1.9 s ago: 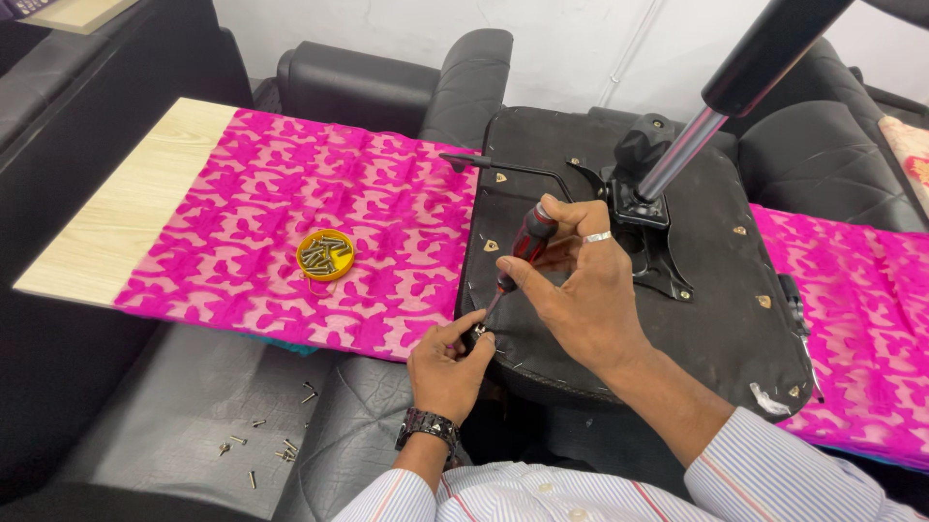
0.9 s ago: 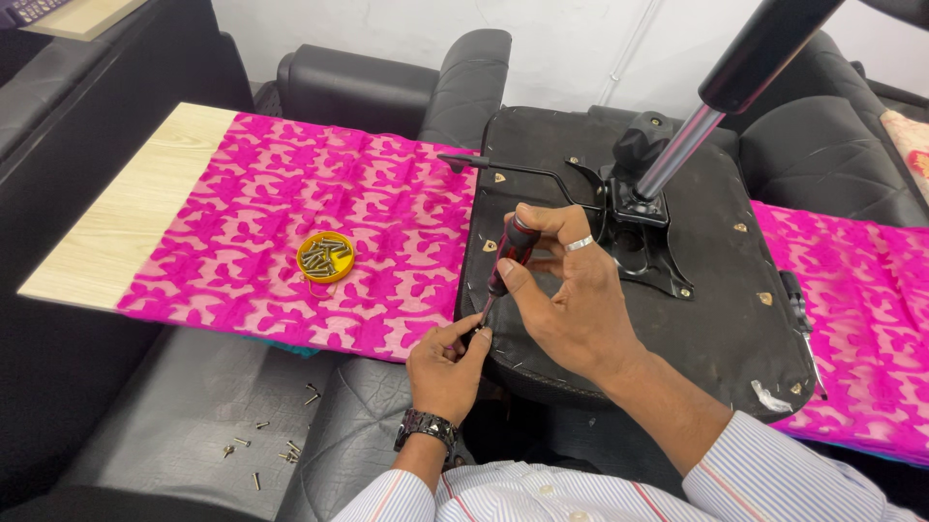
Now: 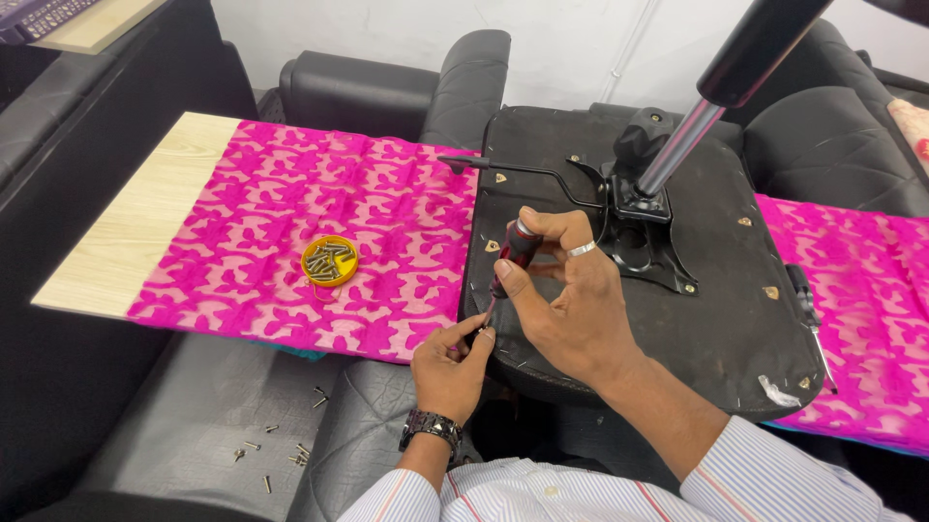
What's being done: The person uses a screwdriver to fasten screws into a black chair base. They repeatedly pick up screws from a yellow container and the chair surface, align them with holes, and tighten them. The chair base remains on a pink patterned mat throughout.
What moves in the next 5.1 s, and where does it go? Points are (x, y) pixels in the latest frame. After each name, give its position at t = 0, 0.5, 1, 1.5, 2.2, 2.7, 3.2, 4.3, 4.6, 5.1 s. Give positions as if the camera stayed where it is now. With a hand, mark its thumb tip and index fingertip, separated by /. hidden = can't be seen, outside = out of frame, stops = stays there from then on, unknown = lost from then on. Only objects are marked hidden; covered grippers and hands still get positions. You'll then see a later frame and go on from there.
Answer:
red and black screwdriver: (509, 265) (516, 259) (521, 263) (524, 267) (531, 270) (547, 282) (608, 266) (500, 266) (385, 256) (367, 265)
left hand: (490, 333)/(483, 315) (489, 335)/(482, 315) (491, 335)/(482, 315) (491, 336)/(481, 316) (491, 335)/(482, 317) (491, 336)/(481, 318) (489, 344)/(475, 318) (484, 294)/(493, 325) (385, 280)/(396, 293) (372, 288)/(367, 296)
right hand: (504, 268)/(524, 222) (515, 266)/(533, 210) (518, 266)/(541, 217) (515, 273)/(544, 225) (519, 273)/(554, 235) (534, 285)/(583, 249) (631, 239)/(675, 222) (587, 277)/(586, 268) (571, 305)/(570, 295) (572, 306)/(569, 301)

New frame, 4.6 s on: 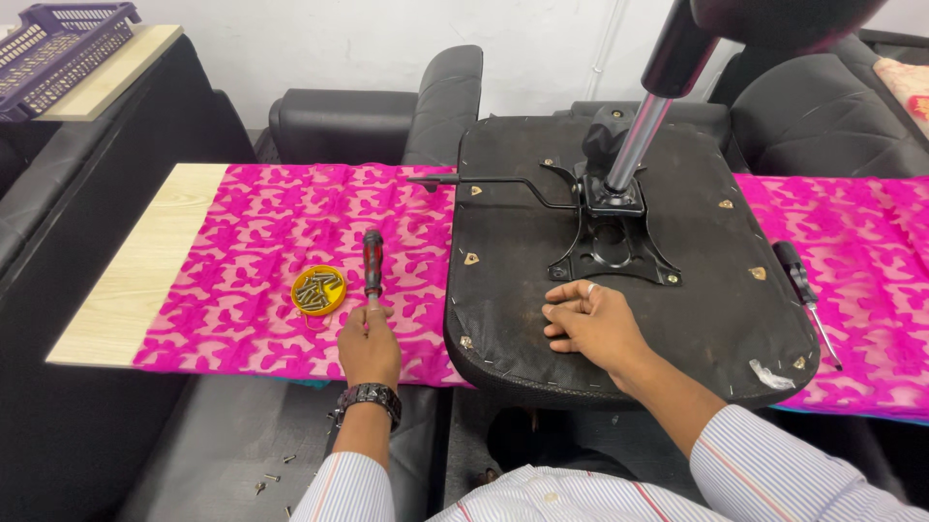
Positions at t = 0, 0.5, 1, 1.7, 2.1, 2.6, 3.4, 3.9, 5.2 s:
red and black screwdriver: (373, 278) (361, 288) (368, 252) (525, 295) (524, 304) stops
left hand: (374, 301)/(387, 312) (367, 309)/(365, 317) (370, 291)/(376, 299) (329, 306)/(321, 304) (325, 297)/(316, 292) (327, 300)/(305, 293) (335, 295)/(307, 292) (346, 257)/(361, 285) (463, 282)/(463, 246)
right hand: (547, 309)/(549, 298) (548, 309)/(548, 305) (517, 293)/(517, 299) (533, 254)/(533, 281) (534, 265)/(531, 293) (530, 269)/(532, 296) (526, 275)/(533, 300) stops

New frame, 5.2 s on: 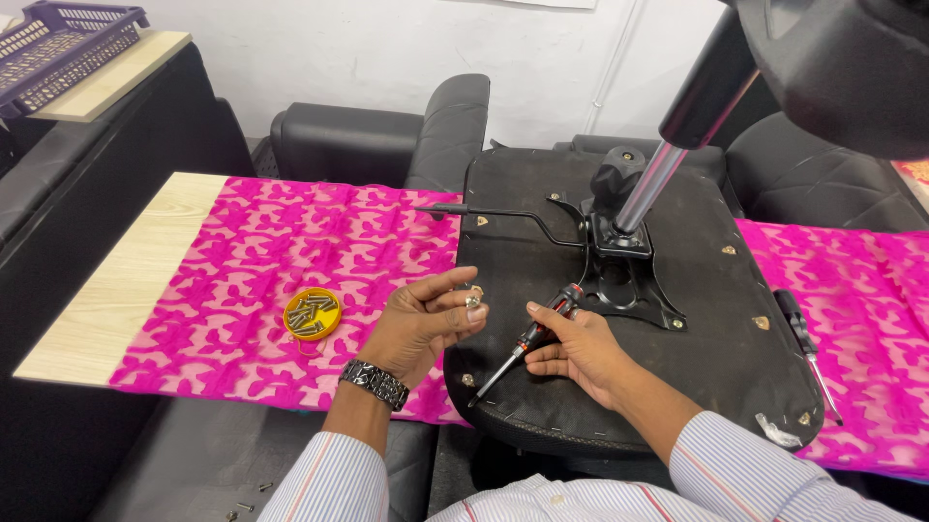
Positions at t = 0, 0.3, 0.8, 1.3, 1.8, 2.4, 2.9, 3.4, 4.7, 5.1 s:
red and black screwdriver: (530, 338) (530, 338) (533, 340) (535, 341) (534, 339) (533, 339) (541, 324) (549, 238) (508, 215) (507, 216)
small metal screw: (472, 303) (474, 303) (463, 305) (475, 281) stops
left hand: (472, 313)/(472, 274) (473, 311)/(469, 269) (463, 302)/(459, 299) (478, 282)/(475, 272) (481, 287)/(477, 273) (480, 288)/(478, 271) (481, 286)/(476, 269) (479, 291)/(460, 248) stops
right hand: (532, 305)/(539, 330) (534, 305)/(538, 329) (535, 306)/(543, 330) (536, 307)/(543, 331) (536, 304)/(544, 326) (535, 305)/(542, 328) (539, 299)/(538, 305) (553, 225)/(589, 192) (488, 221)/(523, 178) (488, 222)/(521, 180)

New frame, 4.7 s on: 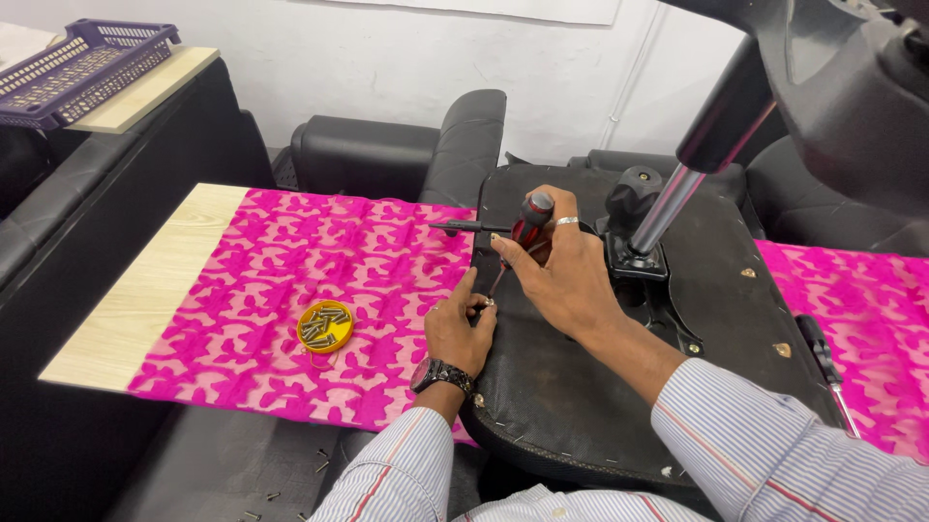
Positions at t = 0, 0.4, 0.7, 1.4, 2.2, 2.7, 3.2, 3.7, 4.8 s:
red and black screwdriver: (521, 236) (520, 237) (517, 239) (496, 237) (489, 235) (495, 234) stops
right hand: (501, 242)/(537, 200) (501, 242)/(536, 201) (498, 246)/(529, 202) (480, 225)/(487, 179) (477, 227)/(484, 184) (487, 222)/(500, 183) (480, 234)/(499, 184) (482, 230)/(500, 180) (491, 226)/(501, 178)

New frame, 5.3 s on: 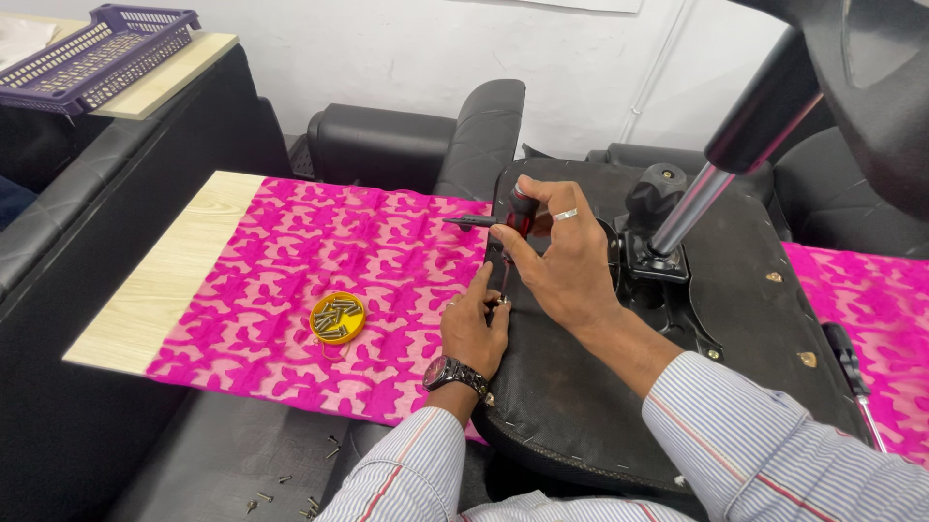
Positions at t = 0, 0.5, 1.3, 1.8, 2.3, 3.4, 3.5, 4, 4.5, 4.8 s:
left hand: (506, 307)/(487, 265) (505, 306)/(487, 265) (503, 310)/(490, 266) (504, 308)/(491, 267) (505, 310)/(491, 267) (507, 312)/(495, 268) (507, 311)/(495, 268) (503, 308)/(496, 272) (504, 314)/(498, 279) (502, 316)/(493, 288)
right hand: (500, 233)/(525, 186) (503, 224)/(525, 183) (504, 224)/(531, 178) (503, 225)/(526, 176) (500, 230)/(528, 188) (511, 221)/(538, 183) (507, 236)/(533, 197) (513, 242)/(544, 201) (508, 240)/(537, 193) (513, 236)/(544, 192)

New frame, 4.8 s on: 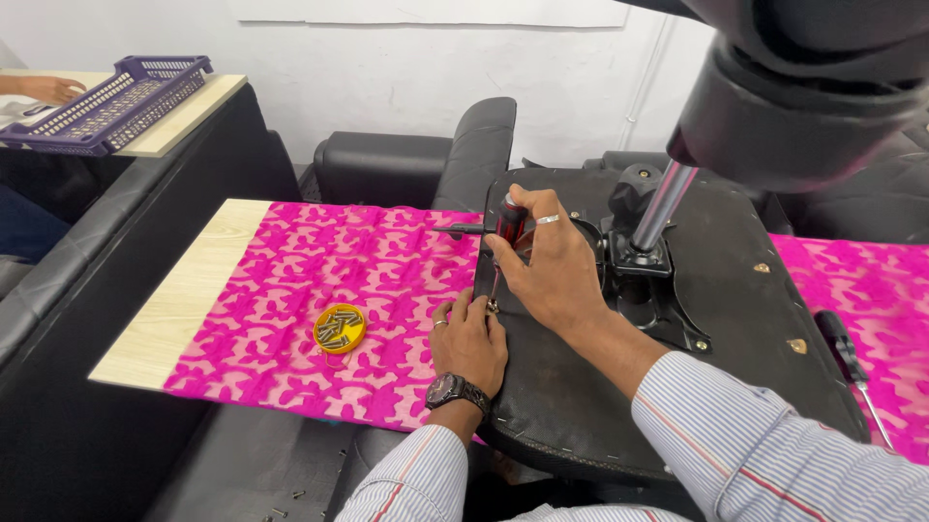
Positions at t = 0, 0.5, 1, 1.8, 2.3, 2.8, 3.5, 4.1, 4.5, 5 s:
left hand: (494, 318)/(484, 292) (495, 318)/(488, 299) (495, 317)/(487, 300) (512, 328)/(502, 300) (511, 330)/(501, 299) (507, 331)/(496, 306) stops
right hand: (492, 239)/(519, 197) (484, 227)/(511, 180) (499, 231)/(514, 179) (489, 235)/(511, 192) (495, 234)/(519, 191) (486, 242)/(499, 193) (479, 252)/(503, 204) (499, 234)/(518, 186) (498, 240)/(517, 193) (493, 245)/(513, 199)

